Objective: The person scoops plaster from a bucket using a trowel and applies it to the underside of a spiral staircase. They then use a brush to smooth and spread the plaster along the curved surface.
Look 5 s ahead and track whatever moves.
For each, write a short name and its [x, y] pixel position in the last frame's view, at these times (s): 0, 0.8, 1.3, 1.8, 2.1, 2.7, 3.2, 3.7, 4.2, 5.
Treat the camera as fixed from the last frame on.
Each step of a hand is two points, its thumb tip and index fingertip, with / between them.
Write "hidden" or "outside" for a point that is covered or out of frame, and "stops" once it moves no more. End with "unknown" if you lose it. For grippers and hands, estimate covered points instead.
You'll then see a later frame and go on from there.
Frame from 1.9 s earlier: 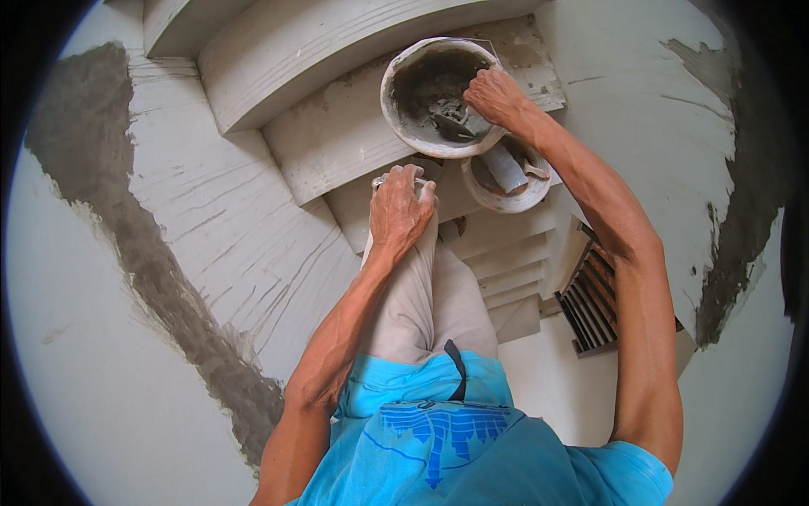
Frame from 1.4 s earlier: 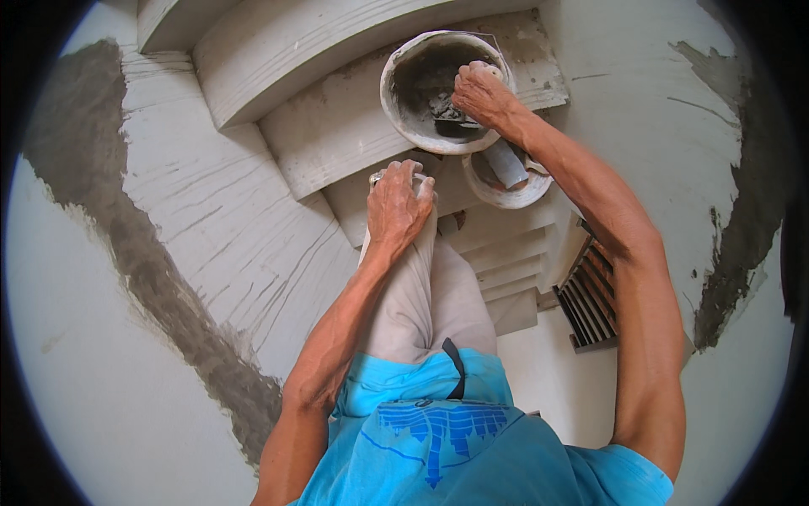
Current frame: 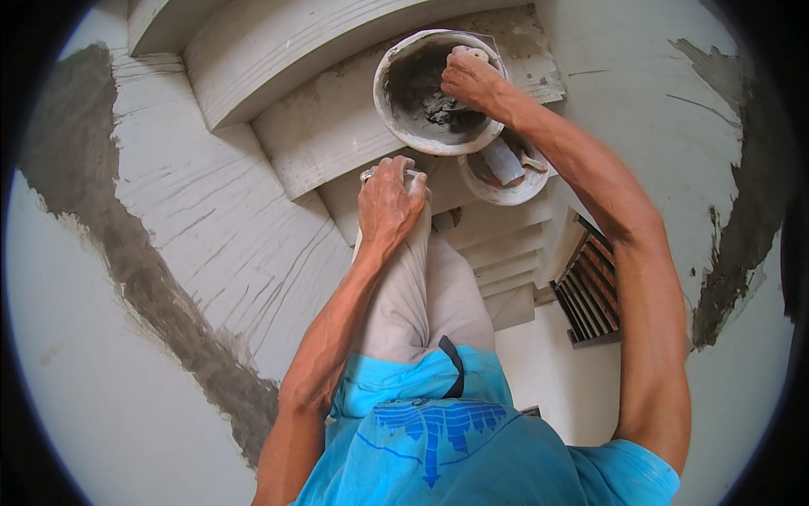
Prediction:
metal trowel with wooden handle: [455, 108] [454, 117] [478, 114] [564, 211] [660, 265] [700, 298] [706, 294] [694, 313] [702, 290] [686, 312]
left hand: [420, 178]/[408, 167] [422, 174]/[409, 164] [411, 169]/[397, 161] [425, 153]/[413, 143] [429, 151]/[417, 141] [435, 150]/[424, 141] [437, 148]/[425, 137] [440, 149]/[428, 138] [444, 149]/[432, 139] [446, 147]/[435, 137]
right hand: [462, 84]/[466, 84] [454, 90]/[457, 89] [531, 162]/[516, 129] [554, 263]/[568, 243] [614, 295]/[625, 284] [663, 315]/[663, 310] [675, 319]/[673, 298] [656, 339]/[653, 330] [664, 311]/[659, 302] [653, 334]/[652, 319]

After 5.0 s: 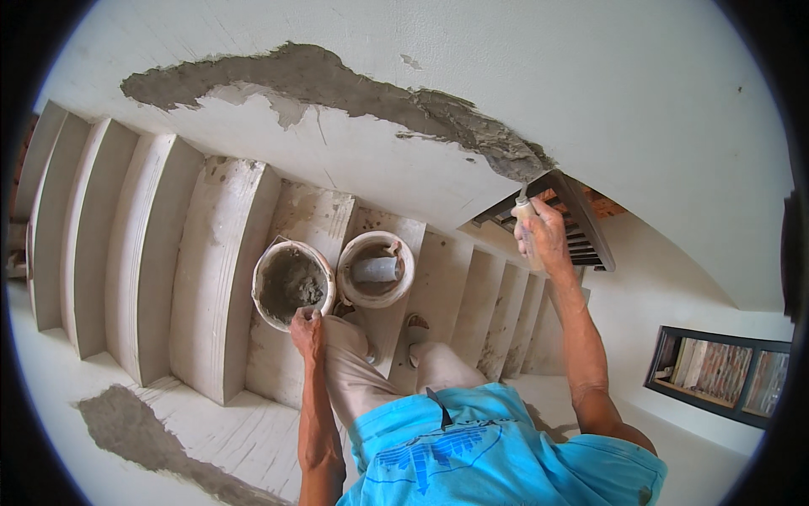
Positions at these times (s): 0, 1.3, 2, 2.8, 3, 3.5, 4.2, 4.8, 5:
metal trowel with wooden handle: [522, 170] [547, 186] [464, 156] [530, 184] [506, 186] [459, 153] [497, 179] [519, 189] [500, 177]
right hand: [526, 219]/[516, 215] [553, 231]/[542, 228] [468, 207]/[470, 214] [530, 232]/[519, 229] [501, 238]/[494, 233] [452, 206]/[444, 202] [483, 225]/[477, 223] [502, 233]/[494, 227] [488, 227]/[482, 224]

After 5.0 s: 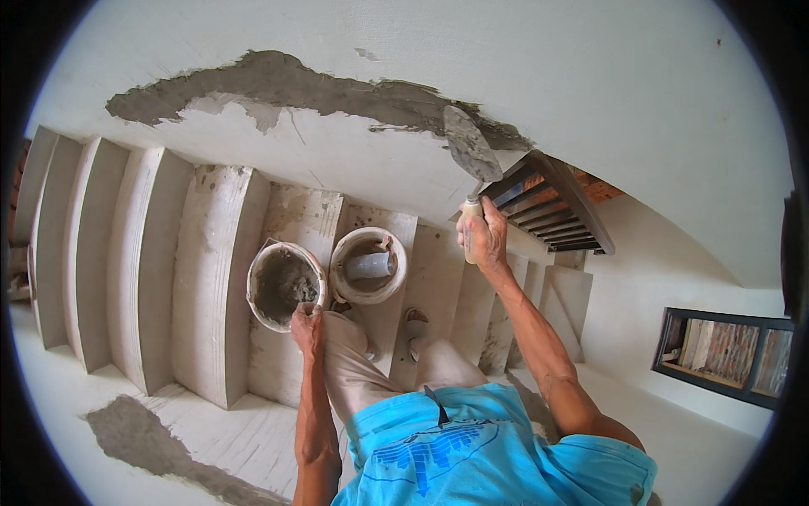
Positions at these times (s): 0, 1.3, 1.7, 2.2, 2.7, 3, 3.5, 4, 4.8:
metal trowel with wooden handle: [479, 163] [523, 190] [537, 177] [522, 172] [527, 191] [535, 197] [503, 246] [493, 263] [478, 273]
left hand: [317, 308]/[313, 308] [315, 311]/[311, 311] [315, 306]/[312, 305] [316, 305]/[312, 305] [316, 306]/[312, 304] [317, 302]/[314, 302] [324, 296]/[320, 294] [324, 286]/[320, 284] [328, 285]/[322, 285]
right hand: [470, 215]/[464, 212] [515, 237]/[508, 229] [541, 219]/[530, 217] [528, 226]/[516, 220] [528, 238]/[518, 233] [531, 241]/[520, 238] [492, 296]/[496, 290] [484, 311]/[491, 311] [473, 318]/[486, 316]

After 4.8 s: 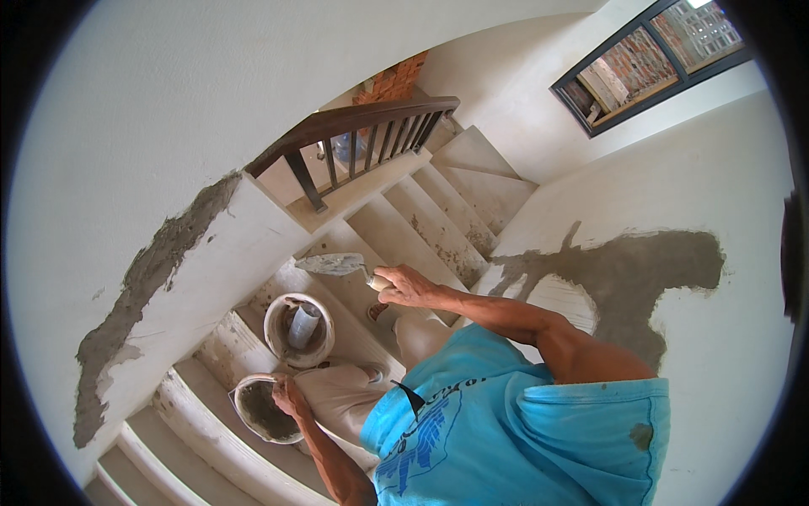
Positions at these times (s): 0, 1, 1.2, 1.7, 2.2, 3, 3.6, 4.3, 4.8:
metal trowel with wooden handle: [346, 264] [282, 239] [263, 217] [255, 204] [274, 195] [248, 213] [268, 199] [287, 173] [300, 171]
left hand: [289, 377]/[288, 380] [313, 378]/[292, 392] [313, 379]/[294, 393] [314, 384]/[296, 397] stops
right hand: [382, 297]/[388, 284] [323, 270]/[325, 261] [301, 254]/[305, 247] [292, 236]/[297, 229] [309, 231]/[305, 229] [281, 248]/[281, 250] [298, 237]/[294, 236] [317, 209]/[314, 210] [336, 200]/[331, 202]

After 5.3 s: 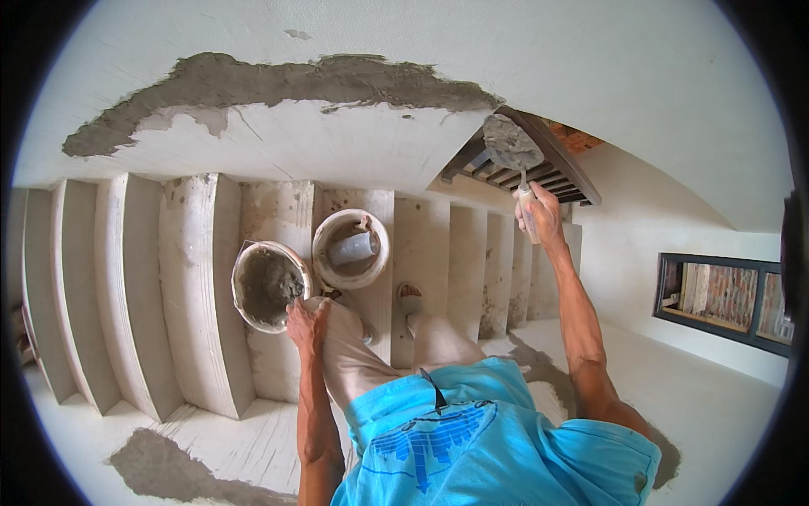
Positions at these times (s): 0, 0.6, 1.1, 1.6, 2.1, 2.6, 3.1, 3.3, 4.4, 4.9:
metal trowel with wooden handle: [517, 153] [512, 142] [514, 145] [507, 152] [505, 146] [499, 134] [512, 153] [521, 136] [518, 144] [524, 147]
right hand: [527, 199]/[516, 195] [528, 191]/[514, 184] [531, 195]/[517, 188] [527, 198]/[513, 193] [528, 193]/[514, 188] [522, 182]/[507, 175] [532, 199]/[521, 195] [535, 187]/[523, 182] [536, 193]/[526, 192] [538, 193]/[528, 191]

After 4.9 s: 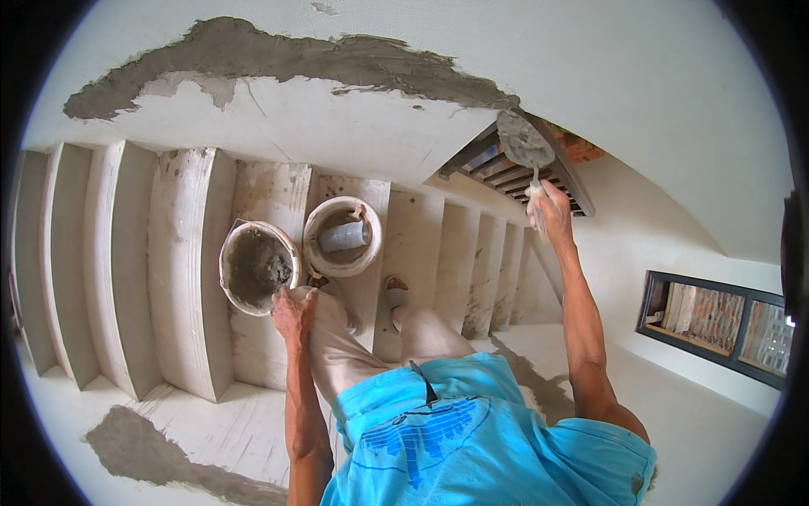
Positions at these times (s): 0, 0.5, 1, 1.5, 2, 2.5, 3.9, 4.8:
metal trowel with wooden handle: [528, 151] [523, 146] [513, 145] [514, 146] [519, 150] [516, 147] [431, 109] [456, 108]
right hand: [537, 197]/[528, 195] [533, 194]/[523, 190] [531, 192]/[519, 189] [528, 194]/[518, 190] [533, 196]/[524, 192] [535, 194]/[524, 191] [448, 162]/[449, 167] [471, 158]/[469, 162]

